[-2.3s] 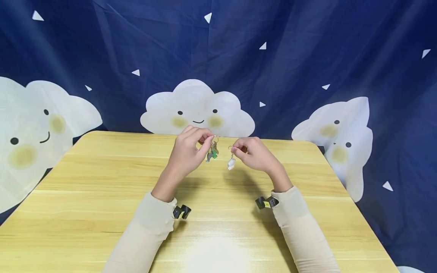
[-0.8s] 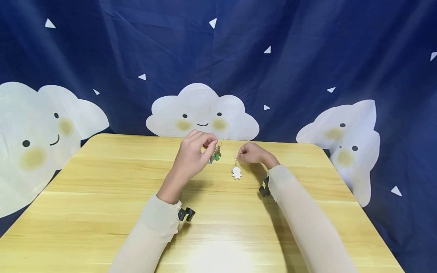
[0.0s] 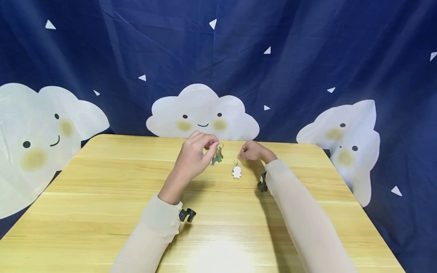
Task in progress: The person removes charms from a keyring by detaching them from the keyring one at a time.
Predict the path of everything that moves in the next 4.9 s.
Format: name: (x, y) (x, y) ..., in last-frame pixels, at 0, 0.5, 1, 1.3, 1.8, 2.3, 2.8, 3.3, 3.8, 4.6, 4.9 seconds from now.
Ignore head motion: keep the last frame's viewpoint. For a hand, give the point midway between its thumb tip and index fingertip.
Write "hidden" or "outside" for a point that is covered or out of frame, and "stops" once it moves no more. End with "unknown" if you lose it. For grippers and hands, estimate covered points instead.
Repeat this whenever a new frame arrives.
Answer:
keyring with green charm and key: (218, 154) (216, 153) (216, 154) (216, 154) (217, 154) (220, 154) (227, 154) (226, 155) (226, 155) (217, 154) (218, 155)
small gray charm: (213, 162) (211, 160) (211, 161) (212, 161) (212, 161) (216, 163) (221, 160) (222, 164) (225, 165) (221, 160) (223, 160)
right hand: (240, 158) (238, 150) (236, 149) (233, 151) (222, 149) (224, 147) (230, 144) (231, 146) (229, 148) (221, 152) (221, 149)

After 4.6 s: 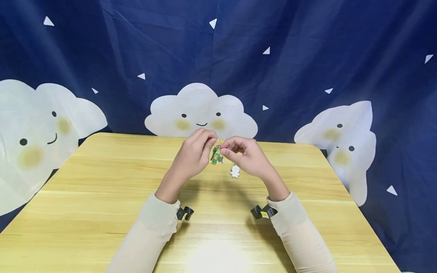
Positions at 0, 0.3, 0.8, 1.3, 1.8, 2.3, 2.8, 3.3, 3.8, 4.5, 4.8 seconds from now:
keyring with green charm and key: (216, 153) (217, 154) (219, 153) (218, 153) (221, 155) (220, 153) (223, 152) (223, 154) (219, 155) (224, 157) (224, 158)
small gray charm: (221, 159) (223, 159) (224, 159) (225, 158) (226, 164) (226, 159) (228, 158) (230, 157) (225, 160) (230, 160) (230, 159)

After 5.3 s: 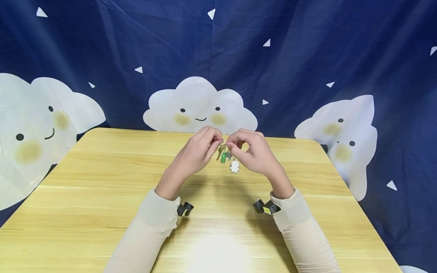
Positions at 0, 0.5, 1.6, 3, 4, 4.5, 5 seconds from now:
small gray charm: (229, 155) (229, 156) (232, 154) (230, 150) (232, 146) stops
right hand: (229, 147) (228, 148) (231, 145) (229, 140) (232, 136) stops

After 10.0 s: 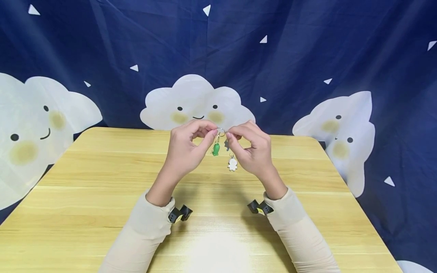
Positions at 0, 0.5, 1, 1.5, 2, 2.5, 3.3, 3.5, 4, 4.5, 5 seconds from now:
keyring with green charm and key: (216, 146) (215, 147) (217, 148) (216, 148) (216, 149) (214, 151) (204, 149) (208, 149) (208, 150) stops
small gray charm: (227, 145) (225, 146) (224, 146) (223, 146) (223, 147) (219, 150) (216, 150) (218, 151) (218, 164) stops
left hand: (215, 131) (214, 131) (215, 132) (214, 132) (215, 134) (215, 138) (206, 135) (207, 135) (207, 136) (207, 136) (210, 139)
right hand: (227, 134) (225, 136) (224, 136) (223, 136) (223, 137) (221, 137) (219, 139) (218, 142) (218, 159) (219, 161) (219, 157)

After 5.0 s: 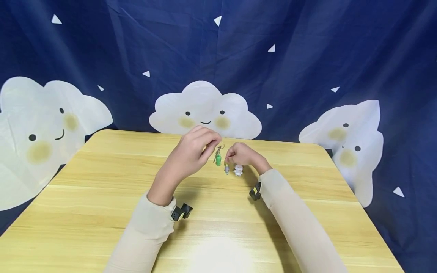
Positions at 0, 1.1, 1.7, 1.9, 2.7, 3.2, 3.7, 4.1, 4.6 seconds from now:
keyring with green charm and key: (218, 156) (219, 157) (219, 156) (219, 156) (216, 152) (217, 151) (221, 153) (223, 151) (226, 149)
left hand: (219, 143) (220, 144) (218, 142) (218, 142) (213, 136) (214, 134) (219, 136) (218, 137) (220, 134)
right hand: (226, 162) (227, 156) (230, 148) (229, 147) (220, 146) (220, 146) (221, 148) (223, 146) (226, 141)

